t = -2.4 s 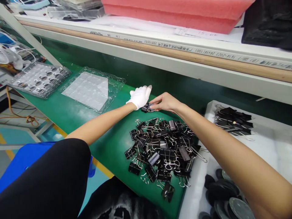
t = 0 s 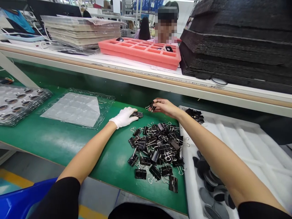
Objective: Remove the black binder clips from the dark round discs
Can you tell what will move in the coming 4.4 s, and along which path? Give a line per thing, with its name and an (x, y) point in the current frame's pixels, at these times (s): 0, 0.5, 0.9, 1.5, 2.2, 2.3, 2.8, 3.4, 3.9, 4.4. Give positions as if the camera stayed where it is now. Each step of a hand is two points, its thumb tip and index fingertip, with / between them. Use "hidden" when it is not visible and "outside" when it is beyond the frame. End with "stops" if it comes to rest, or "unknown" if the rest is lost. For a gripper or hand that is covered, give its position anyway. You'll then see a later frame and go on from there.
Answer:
dark round disc with shiny rim: (140, 115) (138, 112) (139, 116) (142, 115) (142, 116) (142, 115) (139, 112) (142, 114) (166, 111) (198, 124)
black binder clip: (136, 114) (134, 112) (135, 115) (137, 115) (138, 115) (138, 114) (134, 112) (137, 114) (160, 111) (192, 123)
black binder clip: (151, 107) (146, 117) (146, 117) (146, 116) (146, 117) (146, 116) (144, 112) (147, 115) (173, 110) (204, 125)
right hand: (152, 106)/(153, 105) (144, 118)/(145, 114) (146, 98)/(146, 102) (144, 102)/(144, 102) (143, 103)/(143, 103) (142, 102)/(143, 102) (143, 116)/(146, 115) (145, 116)/(149, 118) (168, 113)/(167, 111) (201, 126)/(201, 123)

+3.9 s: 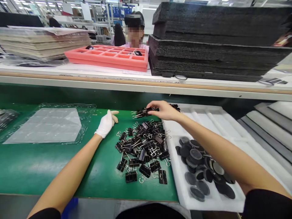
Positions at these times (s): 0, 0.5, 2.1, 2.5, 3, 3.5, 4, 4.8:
dark round disc with shiny rim: (145, 112) (176, 118) (182, 117) stops
black binder clip: (140, 113) (171, 118) (177, 117) stops
black binder clip: (149, 110) (181, 117) (187, 117) stops
dark round disc: hidden hidden hidden hidden hidden (210, 132) (196, 135) (182, 137)
left hand: (109, 110)/(118, 117) (114, 110)/(121, 117) (119, 110)/(121, 113) (118, 111)/(121, 113) stops
right hand: (147, 113)/(146, 111) (179, 119)/(179, 116) (210, 146)/(194, 130) (203, 158)/(199, 141) (205, 147)/(206, 148) (209, 124)/(211, 131) (197, 129)/(196, 135) (199, 132)/(198, 136)

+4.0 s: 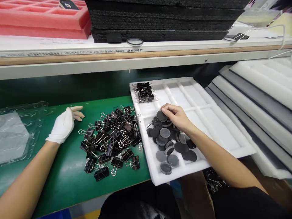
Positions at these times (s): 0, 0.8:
dark round disc: (162, 116) (148, 120)

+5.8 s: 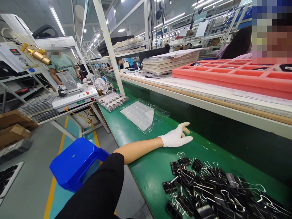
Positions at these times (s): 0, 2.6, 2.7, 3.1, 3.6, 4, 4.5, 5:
left hand: (194, 140)/(189, 123) (186, 134)/(175, 133) (185, 134)/(175, 133) (185, 134)/(175, 132) (182, 123)/(180, 129) (176, 131)/(181, 124) (180, 132)/(185, 124) (181, 131)/(186, 124)

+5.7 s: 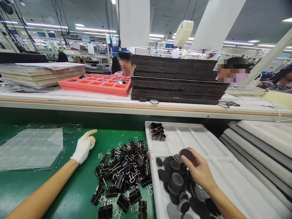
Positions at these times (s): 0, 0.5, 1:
dark round disc: (186, 155) (174, 163) (175, 163)
left hand: (93, 141)/(96, 131) (99, 137)/(101, 130) (87, 127)/(103, 128)
right hand: (182, 154)/(182, 158) (172, 162)/(173, 162) (172, 164)/(173, 162)

